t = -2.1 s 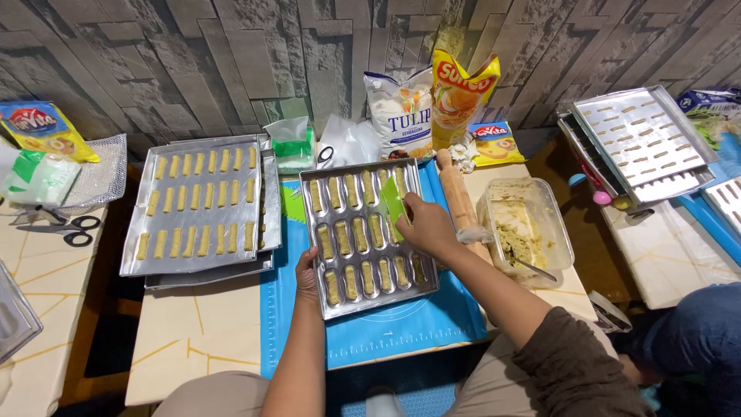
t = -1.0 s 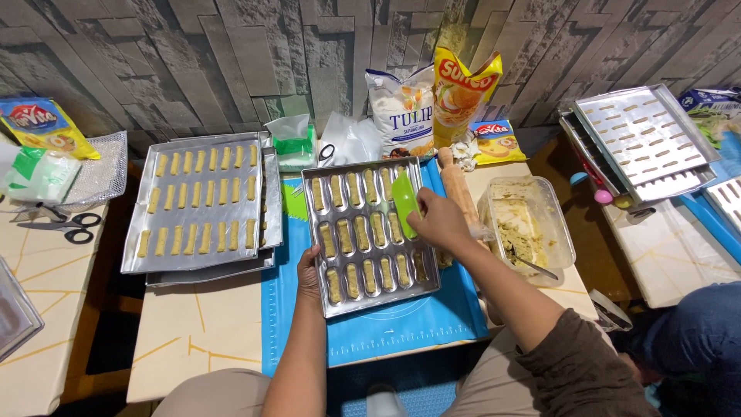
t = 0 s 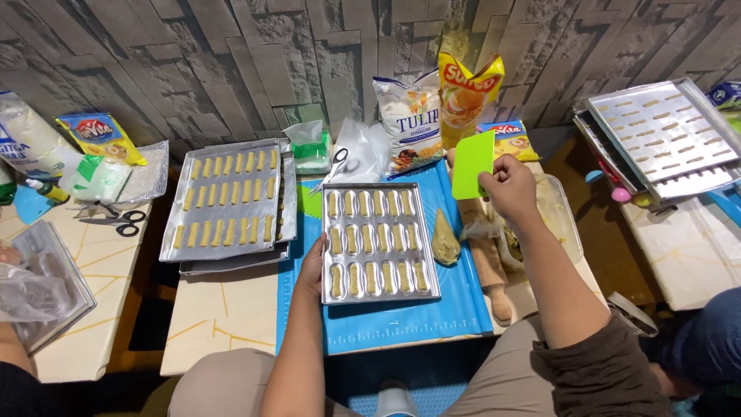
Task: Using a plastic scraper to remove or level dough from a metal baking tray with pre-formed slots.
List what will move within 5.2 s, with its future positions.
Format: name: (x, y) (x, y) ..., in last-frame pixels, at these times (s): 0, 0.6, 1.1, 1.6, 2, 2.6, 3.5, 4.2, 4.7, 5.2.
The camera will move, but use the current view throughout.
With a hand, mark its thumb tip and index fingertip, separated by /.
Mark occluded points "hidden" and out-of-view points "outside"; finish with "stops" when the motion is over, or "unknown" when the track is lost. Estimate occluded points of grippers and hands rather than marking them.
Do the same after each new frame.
green plastic scraper: (472, 166) (478, 167) (531, 150) (524, 155) (514, 157) (510, 158) (483, 155) (459, 164) (436, 183) (443, 168)
flat metal baking tray with dough strips: (226, 199) (226, 199) (226, 199) (226, 199) (227, 198) (221, 203) (251, 155) (392, 207) (379, 233) (379, 233)
left hand: (329, 234)/(344, 235) (333, 221)/(320, 213) (209, 211)/(197, 206) (157, 243)/(166, 253) (161, 241)/(175, 253) (157, 243)/(167, 250) (172, 199)/(176, 199) (316, 219)/(323, 219) (326, 198)/(331, 209) (324, 203)/(340, 222)
right hand: (483, 179)/(487, 177) (487, 181)/(491, 179) (541, 157)/(547, 159) (535, 164)/(544, 168) (526, 166)/(535, 170) (522, 167)/(529, 171) (494, 169)/(492, 166) (469, 178)/(464, 172) (448, 192)/(446, 189) (451, 179)/(450, 175)

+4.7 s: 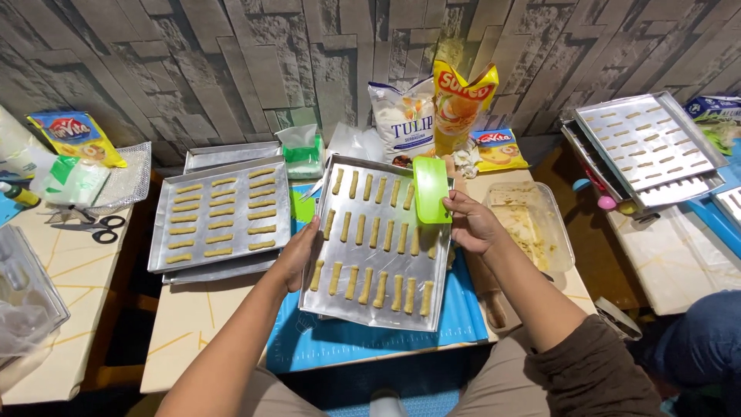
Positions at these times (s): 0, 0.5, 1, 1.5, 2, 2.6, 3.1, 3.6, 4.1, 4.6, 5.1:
green plastic scraper: (432, 190) (442, 176) (437, 180) (434, 181) (435, 180) (434, 178) (416, 188) (418, 190) (422, 188) (421, 189) (433, 182)
left hand: (326, 206)/(328, 217) (322, 211)/(337, 229) (322, 210)/(337, 230) (323, 213)/(336, 222) (320, 216)/(331, 221) (311, 239)/(317, 236) (320, 242)/(325, 232) (316, 245)/(320, 240) (319, 243)/(323, 234) (318, 243)/(317, 239) (317, 241)/(317, 236)
right hand: (444, 199)/(442, 197) (450, 187)/(449, 183) (447, 188)/(447, 187) (446, 188)/(446, 186) (447, 188)/(448, 187) (446, 184)/(446, 185) (429, 199)/(432, 200) (425, 201)/(431, 201) (429, 200)/(436, 200) (427, 202)/(431, 202) (440, 195)/(444, 195)

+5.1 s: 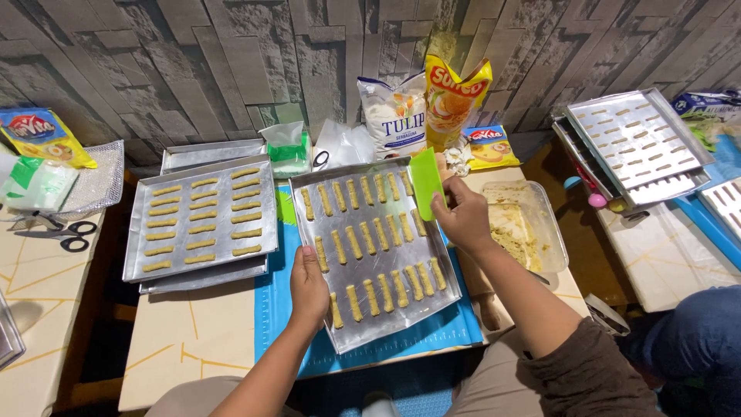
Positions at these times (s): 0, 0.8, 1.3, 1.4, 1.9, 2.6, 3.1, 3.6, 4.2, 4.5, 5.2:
green plastic scraper: (426, 183) (423, 187) (420, 185) (421, 186) (421, 183) (406, 190) (407, 190) (397, 198) (396, 199) (410, 188) (404, 193)
left hand: (306, 247)/(305, 240) (305, 248)/(318, 241) (302, 243)/(322, 244) (301, 242)/(321, 241) (304, 246)/(311, 241) (312, 250)/(314, 242) (312, 250)/(314, 245) (312, 250)/(322, 243) (312, 249)/(325, 246) (310, 247)/(316, 240) (314, 250)/(313, 247)
right hand: (433, 196)/(438, 196) (428, 197)/(434, 196) (425, 197)/(431, 194) (426, 199)/(432, 197) (426, 196)/(432, 196) (413, 203)/(419, 204) (413, 203)/(419, 204) (407, 210)/(414, 210) (407, 212)/(413, 213) (419, 200)/(425, 202) (410, 206)/(417, 206)

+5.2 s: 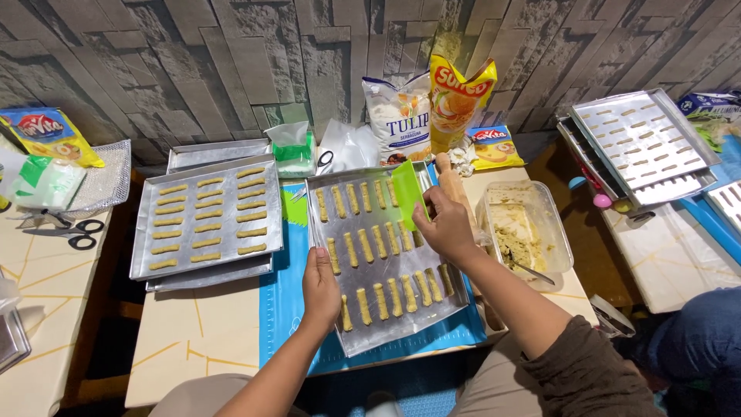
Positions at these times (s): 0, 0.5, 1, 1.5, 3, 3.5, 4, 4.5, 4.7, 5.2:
green plastic scraper: (409, 193) (404, 196) (398, 202) (392, 206) (383, 200) (388, 196) (389, 196) (369, 211) (365, 211) (359, 215)
flat metal baking tray with dough strips: (384, 251) (388, 253) (386, 253) (370, 243) (383, 252) (383, 250) (388, 253) (392, 254) (399, 255) (405, 258)
left hand: (319, 250)/(317, 247) (321, 254)/(329, 250) (321, 253)/(330, 249) (317, 241)/(318, 237) (321, 253)/(324, 249) (320, 253)/(330, 249) (325, 254)/(328, 250) (334, 251)/(351, 251) (335, 256)/(341, 253) (344, 260)/(343, 257)
right hand: (415, 206)/(422, 206) (413, 210)/(420, 211) (407, 215)/(413, 217) (397, 221)/(403, 222) (390, 215)/(396, 216) (395, 210)/(403, 211) (395, 211)/(401, 211) (380, 224)/(385, 225) (379, 223)/(383, 225) (369, 231)/(376, 233)

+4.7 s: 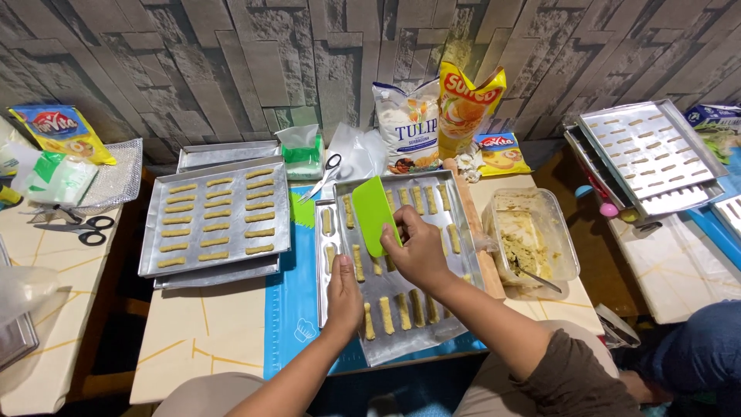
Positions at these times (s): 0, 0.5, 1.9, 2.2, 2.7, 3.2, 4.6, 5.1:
green plastic scraper: (374, 214) (368, 219) (375, 216) (359, 236) (359, 237) (445, 176) (389, 232) (390, 229)
flat metal baking tray with dough strips: (406, 259) (412, 263) (406, 258) (401, 255) (397, 251) (338, 203) stops
left hand: (343, 259)/(348, 256) (351, 263)/(350, 260) (344, 261)/(356, 261) (339, 255)/(358, 263) (335, 253)/(355, 258) (275, 227)/(293, 225) (268, 228)/(291, 236) (269, 228)/(295, 235)
right hand: (387, 227)/(391, 229) (377, 235)/(384, 237) (386, 232)/(392, 232) (370, 252)/(375, 252) (369, 251)/(376, 250) (459, 193)/(458, 189) (400, 250)/(405, 241) (403, 247)/(408, 238)

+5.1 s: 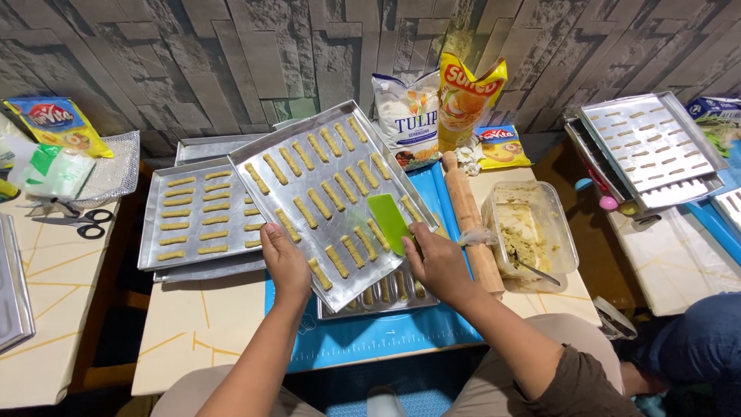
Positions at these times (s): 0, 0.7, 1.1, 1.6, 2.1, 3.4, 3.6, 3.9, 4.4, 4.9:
green plastic scraper: (389, 222) (386, 224) (390, 220) (382, 229) (396, 216) (400, 211) (399, 213) (394, 217) stops
right hand: (402, 241)/(407, 232) (398, 240)/(401, 233) (400, 237)/(406, 229) (397, 245)/(400, 235) (409, 233)/(413, 224) (414, 227)/(417, 217) (413, 230)/(417, 220) (405, 233)/(408, 225) (411, 231)/(414, 221) (406, 235)/(408, 226)

